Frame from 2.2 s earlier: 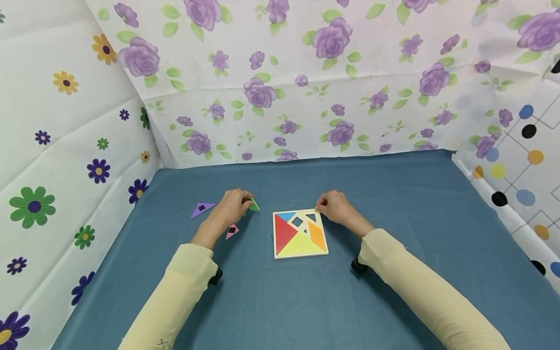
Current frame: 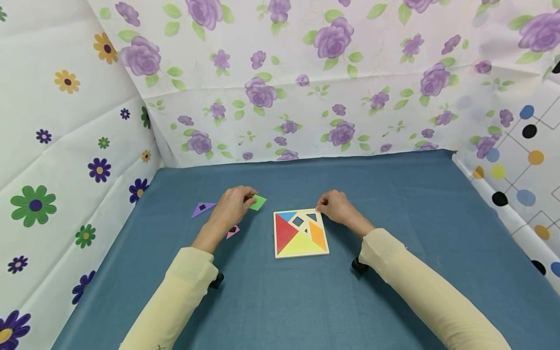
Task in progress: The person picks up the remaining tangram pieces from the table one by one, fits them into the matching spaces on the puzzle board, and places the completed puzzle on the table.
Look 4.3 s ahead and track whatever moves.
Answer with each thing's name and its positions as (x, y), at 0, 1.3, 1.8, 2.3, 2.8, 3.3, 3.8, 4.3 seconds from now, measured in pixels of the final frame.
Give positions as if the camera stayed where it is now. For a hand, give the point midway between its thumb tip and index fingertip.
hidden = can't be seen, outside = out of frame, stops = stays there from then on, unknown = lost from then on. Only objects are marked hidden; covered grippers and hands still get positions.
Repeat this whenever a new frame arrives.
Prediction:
green square tangram piece: (257, 202) (271, 203) (276, 205) (282, 208) (286, 210) (291, 214) (295, 217) (298, 220)
left hand: (255, 197) (267, 195) (272, 196) (277, 198) (282, 201) (289, 204) (293, 207) (295, 209)

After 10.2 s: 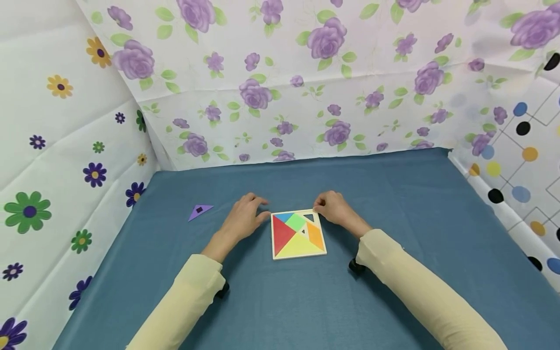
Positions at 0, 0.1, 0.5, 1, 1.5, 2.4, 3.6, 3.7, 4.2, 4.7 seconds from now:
left hand: (266, 208) (263, 208) (247, 208) (234, 213) (229, 219) (229, 226) stops

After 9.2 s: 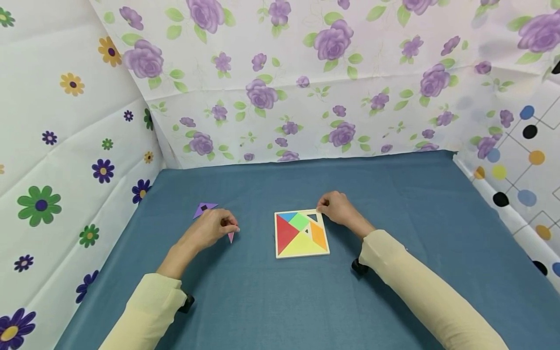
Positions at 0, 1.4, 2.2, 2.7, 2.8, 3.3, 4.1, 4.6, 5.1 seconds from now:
small pink triangle tangram piece: (231, 235) (230, 232) (239, 224) (251, 222) (253, 222) (263, 219) (280, 213) (288, 211) (295, 215)
left hand: (236, 228) (233, 225) (239, 217) (251, 215) (253, 215) (262, 212) (279, 205) (288, 204) (295, 206)

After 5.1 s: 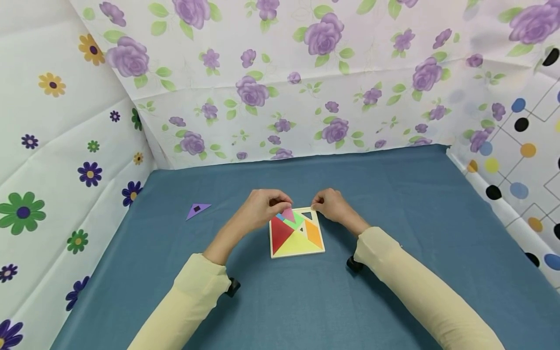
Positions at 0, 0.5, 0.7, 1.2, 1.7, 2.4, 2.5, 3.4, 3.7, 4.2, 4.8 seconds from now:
small pink triangle tangram piece: (289, 214) (295, 219) (297, 221) (300, 224) (302, 227) stops
left hand: (288, 205) (294, 210) (298, 211) (301, 213) (302, 215) (304, 217) stops

